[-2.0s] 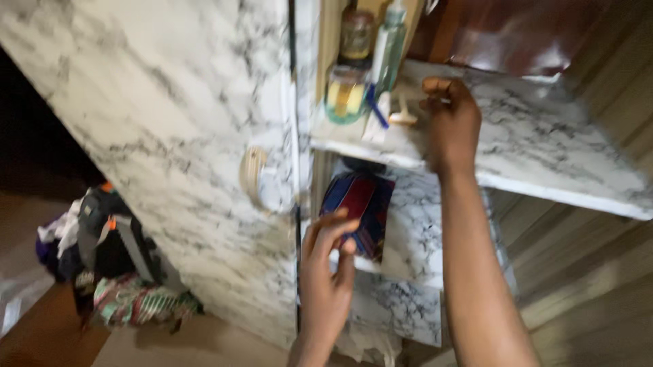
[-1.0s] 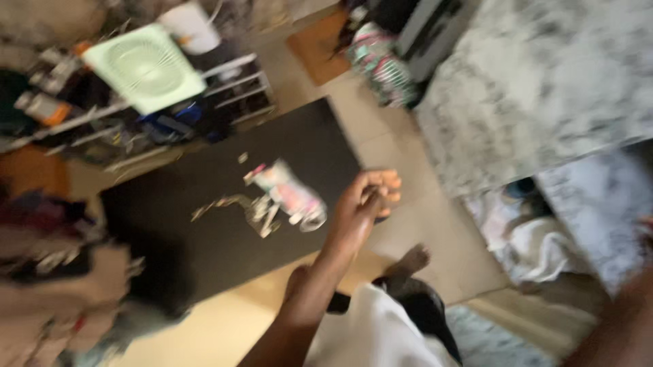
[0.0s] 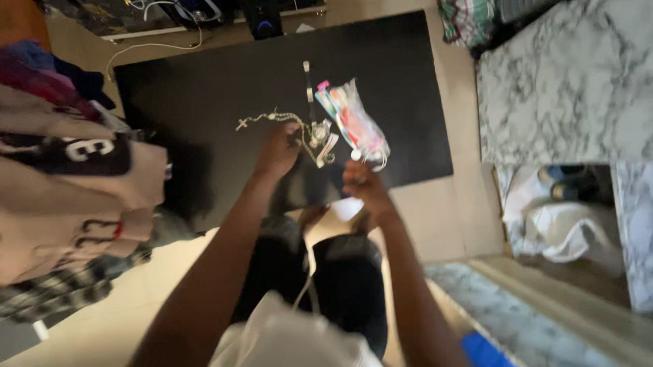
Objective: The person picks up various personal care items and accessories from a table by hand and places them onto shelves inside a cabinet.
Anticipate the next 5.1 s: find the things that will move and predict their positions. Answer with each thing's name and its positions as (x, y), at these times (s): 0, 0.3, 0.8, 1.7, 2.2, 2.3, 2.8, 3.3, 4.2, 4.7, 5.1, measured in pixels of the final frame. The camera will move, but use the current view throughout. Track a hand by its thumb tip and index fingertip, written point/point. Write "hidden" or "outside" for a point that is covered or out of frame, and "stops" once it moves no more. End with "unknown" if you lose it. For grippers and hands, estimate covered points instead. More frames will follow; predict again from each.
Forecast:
beaded rosary with cross: (276, 117) (315, 111) (339, 162) (329, 156) (323, 153) (323, 151) hidden hidden outside hidden hidden
silver wristwatch: (319, 133) (319, 133) (319, 133) (321, 122) (319, 130) (318, 127) (325, 129) (478, 149) outside hidden outside
small white and pink tube: (328, 148) (352, 142) (341, 134) (306, 130) (298, 133) (298, 132) (306, 126) (456, 170) hidden hidden outside
black and silver bracelet: (309, 93) (309, 93) (309, 93) (309, 93) (339, 89) (332, 92) (320, 122) (501, 145) outside outside outside
left hand: (302, 142)/(300, 126) (297, 119)/(297, 96) (336, 135)/(330, 130) (320, 128)/(314, 135) (315, 127)/(316, 130) (313, 125)/(314, 128) (321, 124)/(319, 128) (456, 186)/(461, 147) unknown
right hand: (348, 186)/(347, 167) (337, 159)/(352, 151) (343, 157)/(342, 155) (322, 147)/(323, 136) (337, 123)/(347, 116) (335, 122)/(341, 119) (341, 154)/(343, 142) (468, 170)/(460, 156) outside outside outside

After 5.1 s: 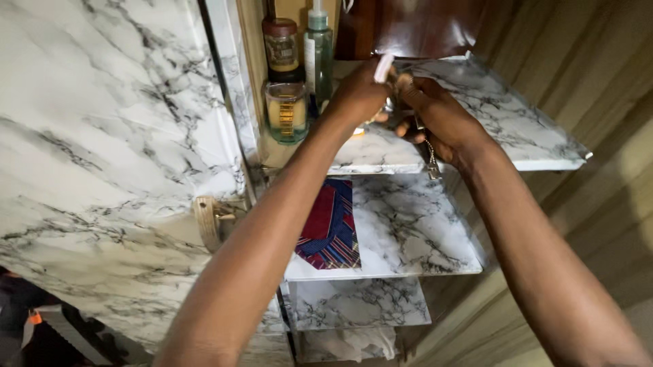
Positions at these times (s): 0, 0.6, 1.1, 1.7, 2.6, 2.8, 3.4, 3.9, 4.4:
silver wristwatch: (391, 102) (405, 109) (398, 115) (401, 115) (397, 123) (399, 122) (371, 124) (373, 129) (367, 129)
small white and pink tube: (384, 68) (380, 83) (372, 43) (357, 42) (336, 140) (337, 140) hidden hidden hidden
black and silver bracelet: (426, 148) (432, 128) (429, 127) (429, 129) (429, 138) (429, 139) (423, 147) (392, 113) (417, 131)
left hand: (391, 82)/(390, 65) (383, 91)/(388, 78) (380, 54)/(372, 55) (372, 30)/(379, 27) (328, 134)/(356, 114) (337, 136)/(361, 113) (354, 139)/(356, 118) (354, 141)/(357, 116) (360, 139)/(347, 116)
right hand: (404, 82)/(395, 86) (413, 85)/(406, 87) (405, 97)/(396, 92) (408, 91)/(395, 93) (405, 97)/(391, 102) (406, 97)/(392, 103) (395, 112)/(380, 104) (393, 121)/(379, 100) (402, 91)/(389, 86)

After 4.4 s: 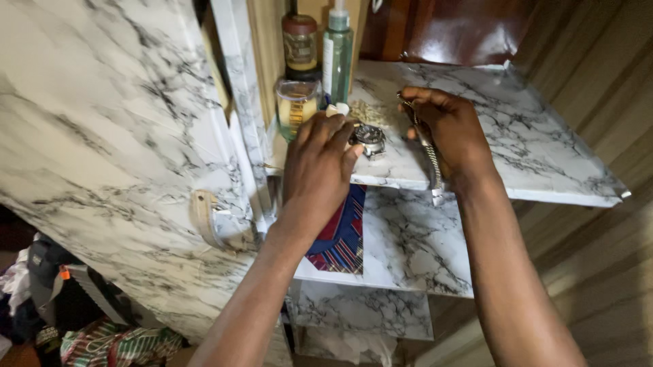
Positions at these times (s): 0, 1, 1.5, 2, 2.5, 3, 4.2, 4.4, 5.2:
black and silver bracelet: (425, 148) (371, 106) hidden hidden hidden hidden hidden hidden hidden
left hand: (360, 149)/(350, 124) (351, 160)/(353, 134) (342, 349)/(349, 341) outside outside outside outside outside unknown
right hand: (415, 102)/(402, 94) (382, 98)/(375, 87) (422, 195)/(436, 191) outside outside outside outside outside unknown

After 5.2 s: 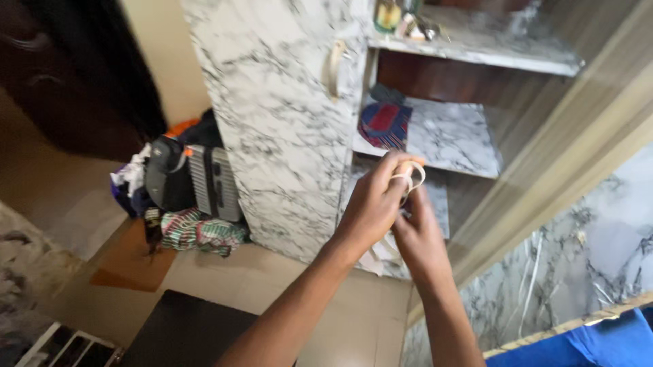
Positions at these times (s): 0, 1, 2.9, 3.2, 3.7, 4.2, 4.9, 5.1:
white charging cable: (409, 178) outside hidden hidden hidden hidden hidden hidden
clear plastic bag of toothbrushes: (222, 347) (222, 347) (222, 347) (222, 347) (250, 288) (245, 281) (246, 279) (250, 275)
toothbrush in red and green pack: (167, 356) (167, 356) (167, 356) (167, 356) (167, 356) (167, 356) (192, 251) (195, 250)
green and white toothbrush: hidden hidden hidden hidden hidden (236, 296) (202, 279) (203, 274)
left hand: (403, 178)/(415, 165) (426, 10)/outside (307, 192)/(301, 184) (236, 278)/(228, 271) (252, 322)/(244, 323) (236, 293)/(229, 297) (213, 276)/(199, 283) (212, 277)/(202, 278)
right hand: (389, 209)/(395, 181) outside unknown

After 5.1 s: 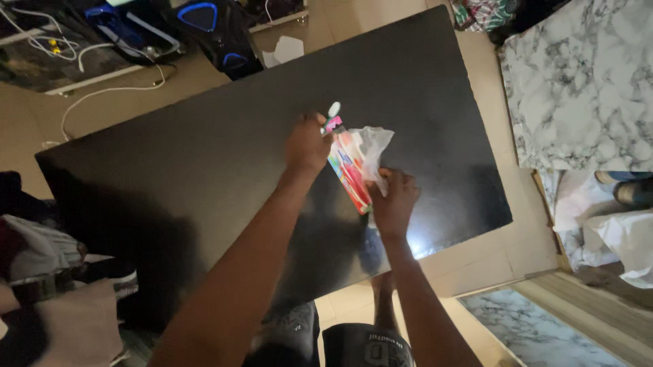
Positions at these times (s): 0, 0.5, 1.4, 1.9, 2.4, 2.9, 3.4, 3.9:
clear plastic bag of toothbrushes: (365, 161) (368, 155) (361, 159) (370, 165) (371, 158) (407, 174) (486, 164) (476, 157)
toothbrush in red and green pack: (348, 178) (351, 177) (302, 167) (302, 167) (302, 167) (302, 167) (330, 165) (456, 150)
green and white toothbrush: (330, 116) (326, 128) (326, 144) (336, 116) (344, 168) (366, 147) (283, 231) (384, 194)
left hand: (332, 133)/(323, 119) (336, 139)/(323, 115) (342, 147)/(323, 142) (341, 131)/(328, 106) (365, 177)/(333, 149) (365, 160)/(351, 134) (307, 176)/(291, 163) (412, 167)/(414, 143)
right hand: (368, 183)/(381, 171) (367, 184)/(381, 168) (367, 189)/(381, 171) (373, 188)/(383, 178) (382, 188)/(393, 174) (406, 210)/(423, 200) (478, 191)/(499, 188) (462, 190)/(478, 176)

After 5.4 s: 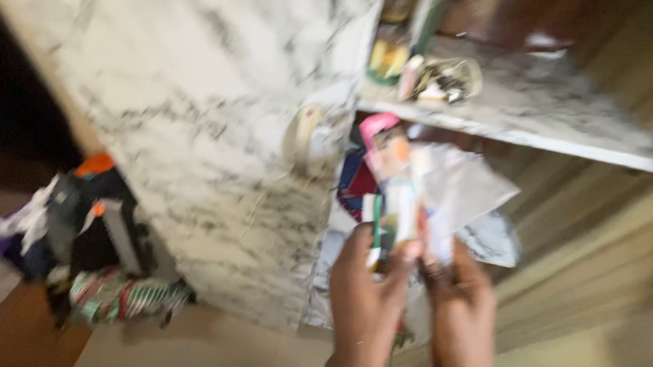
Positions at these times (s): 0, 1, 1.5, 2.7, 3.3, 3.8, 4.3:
clear plastic bag of toothbrushes: (434, 189) (500, 56) (456, 42) hidden (497, 76) (496, 78) (484, 69)
toothbrush in red and green pack: (405, 224) (591, 93) (566, 52) (545, 10) (502, 52) (483, 72) (473, 69)
green and white toothbrush: (374, 232) (562, 64) (532, 34) outside outside hidden hidden
left hand: (415, 244)/(389, 233) (630, 60)/(581, 67) (598, 25)/(551, 29) outside outside (489, 39)/(478, 35) (478, 51)/(471, 44)
right hand: (425, 254)/(428, 226) (509, 67)/(509, 65) (465, 48)/(470, 50) (466, 34)/(461, 30) (483, 53)/(481, 40) (494, 56)/(489, 39) (488, 47)/(482, 44)

